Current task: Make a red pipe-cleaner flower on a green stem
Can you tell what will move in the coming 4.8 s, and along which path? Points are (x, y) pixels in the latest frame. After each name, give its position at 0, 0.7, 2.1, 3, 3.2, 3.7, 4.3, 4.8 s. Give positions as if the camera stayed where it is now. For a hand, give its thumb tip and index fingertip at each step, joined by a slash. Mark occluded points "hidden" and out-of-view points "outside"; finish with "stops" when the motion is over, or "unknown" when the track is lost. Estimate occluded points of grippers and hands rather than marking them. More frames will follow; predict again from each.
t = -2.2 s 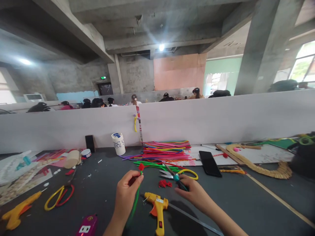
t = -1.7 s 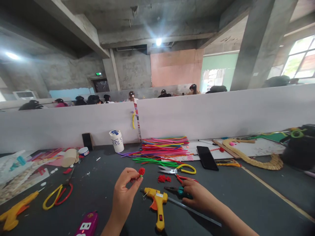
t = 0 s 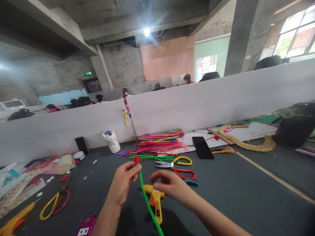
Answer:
red pipe-cleaner flower on green stem: (142, 184) (150, 187) (148, 177) (152, 174) (153, 176) (153, 176) (155, 177) (155, 177)
left hand: (139, 162)/(140, 166) (151, 172)/(149, 174) (146, 172)/(146, 183) (149, 175)/(152, 184) (149, 177)/(154, 180) (153, 176)/(156, 186) (153, 179)/(160, 180) (149, 182)/(155, 178)
right hand: (153, 191)/(151, 183) (152, 168)/(156, 172) (142, 177)/(143, 185) (153, 183)/(149, 168) (154, 180)/(153, 175) (155, 184)/(151, 173) (158, 183)/(156, 176) (155, 184)/(155, 176)

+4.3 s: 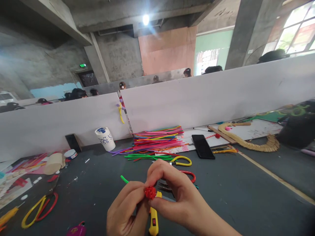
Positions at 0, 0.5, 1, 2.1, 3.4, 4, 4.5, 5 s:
red pipe-cleaner flower on green stem: (150, 192) (150, 192) (146, 197) (145, 192) (130, 195) (134, 201) (132, 207) (130, 217)
teal-handled pliers: (170, 189) (170, 189) (170, 189) (170, 189) (170, 189) (157, 180) (146, 174) hidden
left hand: (147, 194)/(156, 195) (142, 195)/(151, 191) (144, 200)/(147, 194) (146, 197)/(150, 203) (133, 178)/(133, 183) (134, 186)/(136, 190) unknown
right hand: (153, 201)/(151, 194) (150, 203)/(150, 192) (146, 208)/(145, 197) (155, 188)/(153, 193) (175, 176)/(174, 170) (186, 200)/(182, 200) (176, 178)/(170, 181) (169, 204)/(169, 213)

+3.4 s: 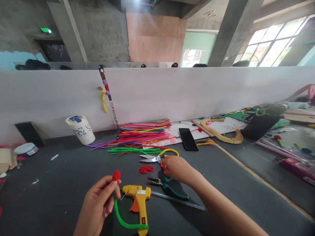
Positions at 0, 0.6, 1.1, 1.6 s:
red pipe-cleaner flower on green stem: (116, 200) (123, 210) (122, 224) outside
teal-handled pliers: (166, 186) (164, 184) (165, 171) (174, 205)
left hand: (120, 180)/(120, 184) (124, 191)/(125, 193) unknown
right hand: (164, 169)/(163, 164) (175, 193)/(171, 193) (169, 174)/(162, 177) (170, 211)/(169, 220)

